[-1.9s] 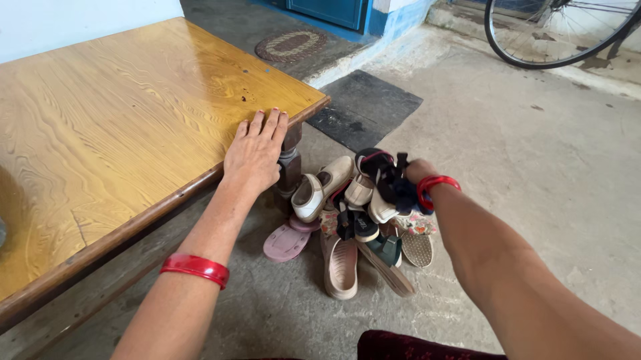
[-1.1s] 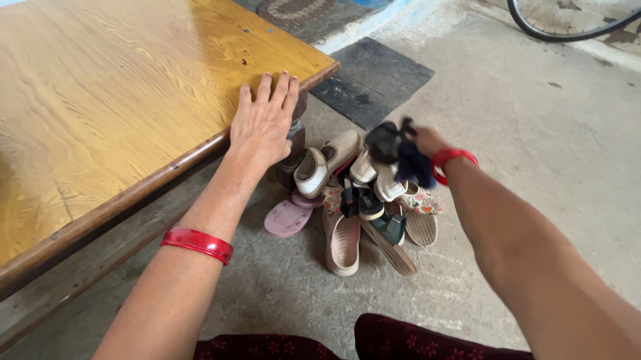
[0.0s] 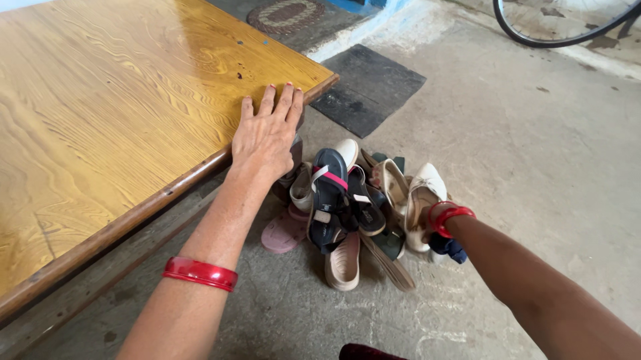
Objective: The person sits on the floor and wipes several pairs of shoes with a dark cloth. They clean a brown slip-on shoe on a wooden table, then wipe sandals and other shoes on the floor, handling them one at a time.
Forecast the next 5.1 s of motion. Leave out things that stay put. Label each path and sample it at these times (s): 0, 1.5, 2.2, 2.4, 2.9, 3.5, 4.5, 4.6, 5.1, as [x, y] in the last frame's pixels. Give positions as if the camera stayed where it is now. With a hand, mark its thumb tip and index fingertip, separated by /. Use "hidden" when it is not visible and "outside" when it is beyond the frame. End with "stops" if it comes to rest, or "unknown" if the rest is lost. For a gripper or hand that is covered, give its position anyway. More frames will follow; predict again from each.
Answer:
dark navy cloth: [448, 246] [425, 133] [217, 111] [127, 169] [166, 15] [84, 41] [44, 129] [32, 128] [61, 119]
brown slip-on shoe: hidden [395, 148] [196, 75] [154, 89] [105, 111] [128, 109] [120, 100] [122, 95] [132, 101]
pair of cream flat shoes: [413, 200] [455, 301] [455, 301] [455, 301] hidden hidden hidden hidden hidden
left hand: [277, 148]/[296, 89] [288, 151]/[308, 86] [123, 43]/[184, 69] [76, 73]/[120, 72] [120, 150]/[102, 129] [25, 87]/[48, 109] [6, 88]/[45, 128] outside/[36, 125] [2, 83]/[58, 141]
right hand: [426, 240]/[425, 229] [426, 107]/[420, 106] [189, 1]/[222, 42] [75, 95]/[109, 102] outside outside/[94, 10] [15, 95]/[34, 77] [13, 120]/[32, 103] [26, 86]/[57, 84]

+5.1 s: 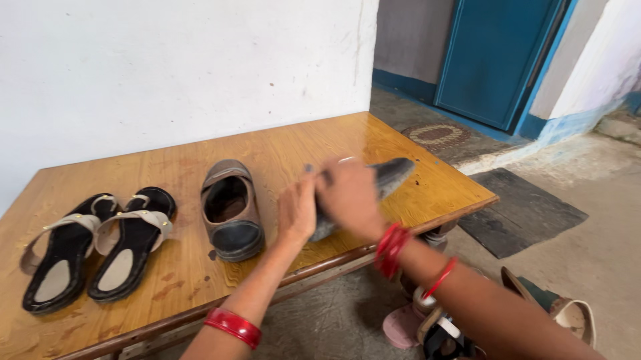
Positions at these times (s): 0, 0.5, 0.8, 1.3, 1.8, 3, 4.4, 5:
dark navy cloth: [324, 194] [379, 166] [328, 184] [360, 164] [393, 161] [414, 162] [415, 164] [416, 179]
brown slip-on shoe: [363, 190] [352, 199] [374, 189] [356, 200] [357, 200] [370, 200] [360, 201] [355, 202]
left hand: [307, 170]/[310, 205] [315, 168]/[304, 207] [307, 169]/[311, 196] [319, 169]/[310, 204] [319, 170]/[303, 205] [355, 197]/[335, 210] [374, 195]/[356, 199] [375, 195]/[355, 199]
right hand: [319, 174]/[329, 174] [374, 143]/[389, 153] [320, 184]/[333, 180] [346, 164]/[358, 164] [387, 139]/[404, 144] [407, 144]/[424, 144] [403, 160]/[409, 158] [390, 155]/[393, 153]

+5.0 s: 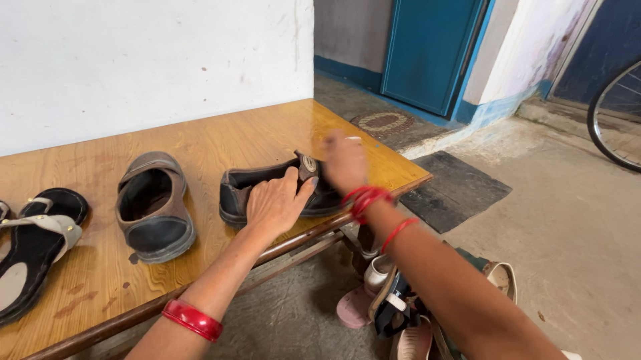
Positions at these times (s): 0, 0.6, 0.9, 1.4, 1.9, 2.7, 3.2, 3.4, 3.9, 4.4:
dark navy cloth: [353, 163] [355, 178] [319, 199] [286, 172] [312, 177] [278, 173] [295, 172] [293, 176] [361, 181] [329, 160]
brown slip-on shoe: [290, 190] [299, 189] [272, 212] [276, 214] [276, 211] [270, 222] [274, 224] [279, 228] [296, 192] [234, 213]
left hand: [309, 182]/[291, 187] [295, 181]/[306, 164] [296, 167]/[287, 175] [277, 158]/[293, 160] [259, 146]/[276, 150] [244, 141]/[273, 147] [260, 145]/[276, 137] [284, 147]/[299, 157] [304, 203]/[303, 196] [314, 188]/[319, 179]
right hand: [325, 140]/[329, 138] [334, 149]/[331, 162] [304, 160]/[296, 183] [275, 175]/[278, 167] [289, 151]/[294, 152] [262, 169]/[270, 169] [279, 174]/[291, 172] [297, 165]/[304, 160] [355, 136]/[349, 155] [331, 151]/[333, 155]

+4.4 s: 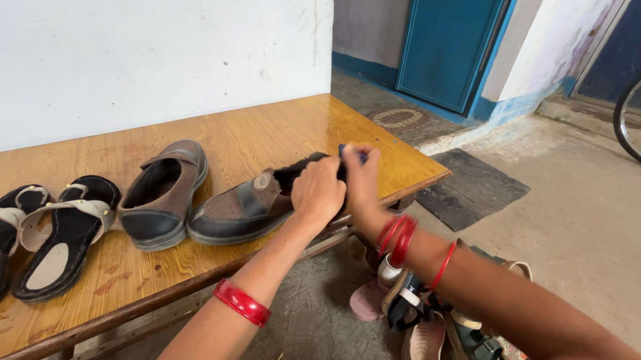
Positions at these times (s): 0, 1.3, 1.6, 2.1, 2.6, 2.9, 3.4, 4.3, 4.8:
dark navy cloth: [349, 155] [356, 130] [310, 155] [307, 166] [288, 207] [344, 158] [328, 177] [326, 194] [356, 160]
brown slip-on shoe: [260, 202] [316, 170] [294, 186] [300, 188] [318, 177] [308, 186] [304, 193] [304, 192] [309, 185]
left hand: [336, 180]/[339, 172] [257, 128]/[257, 149] [251, 160]/[258, 169] [275, 168]/[280, 180] stops
right hand: [351, 146]/[353, 150] [375, 97]/[372, 100] [323, 129]/[324, 126] [306, 156]/[316, 139] [283, 233]/[273, 202] [348, 155]/[339, 141] [310, 179]/[311, 164] [311, 179]/[310, 167] [353, 145]/[351, 138]

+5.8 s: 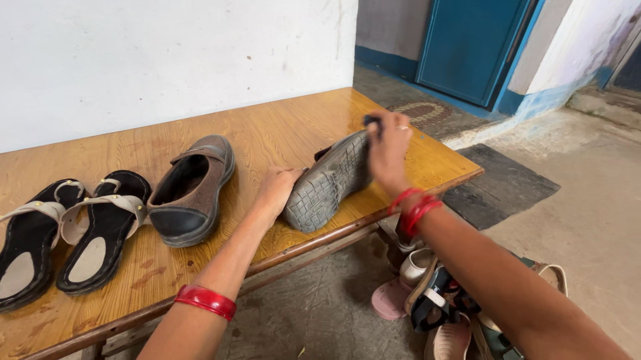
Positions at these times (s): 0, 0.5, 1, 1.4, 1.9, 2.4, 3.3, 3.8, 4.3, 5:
dark navy cloth: [373, 125] [346, 139] [306, 159] [372, 132] [401, 147] [404, 160] [400, 163] [400, 162] [394, 170] [402, 172]
brown slip-on shoe: [332, 181] [335, 180] [340, 171] [323, 165] [336, 159] [330, 154] [335, 144] [334, 124] [319, 153] [300, 82]
left hand: [303, 170]/[308, 184] [300, 170]/[308, 179] [298, 163]/[310, 172] [276, 144]/[295, 161] [326, 178]/[293, 153] [315, 167]/[290, 163] [324, 165]/[292, 148] [317, 151]/[292, 137] [290, 148]/[288, 157] [243, 114]/[281, 121]
right hand: [373, 126]/[371, 117] [334, 173]/[309, 158] [308, 184]/[298, 164] [368, 124]/[361, 119] [401, 135]/[399, 131] [407, 141]/[407, 137] [405, 144]/[404, 141] [408, 143]/[408, 141] [398, 134]/[407, 123] [310, 193]/[325, 153]

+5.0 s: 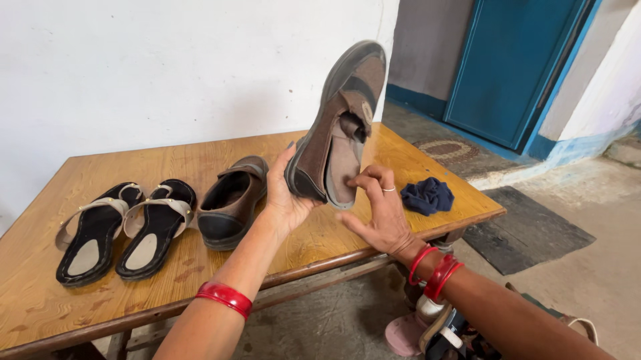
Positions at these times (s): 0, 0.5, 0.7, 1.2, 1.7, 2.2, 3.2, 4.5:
brown slip-on shoe: [339, 122] [324, 122] [320, 119] [307, 121] [337, 123] [348, 137] [363, 178] [368, 200]
left hand: [290, 145]/[319, 153] [283, 141]/[323, 162] [279, 137]/[318, 159] [268, 137]/[312, 162] [299, 138]/[337, 165] [309, 143]/[336, 185] [356, 166]/[327, 161] [350, 207]/[346, 161]
right hand: [340, 214]/[355, 181] [337, 168]/[331, 146] [334, 165]/[329, 152] [330, 172]/[321, 153] [345, 152]/[341, 132] [371, 143]/[411, 101] [373, 177]/[378, 172] [400, 203]/[372, 183]

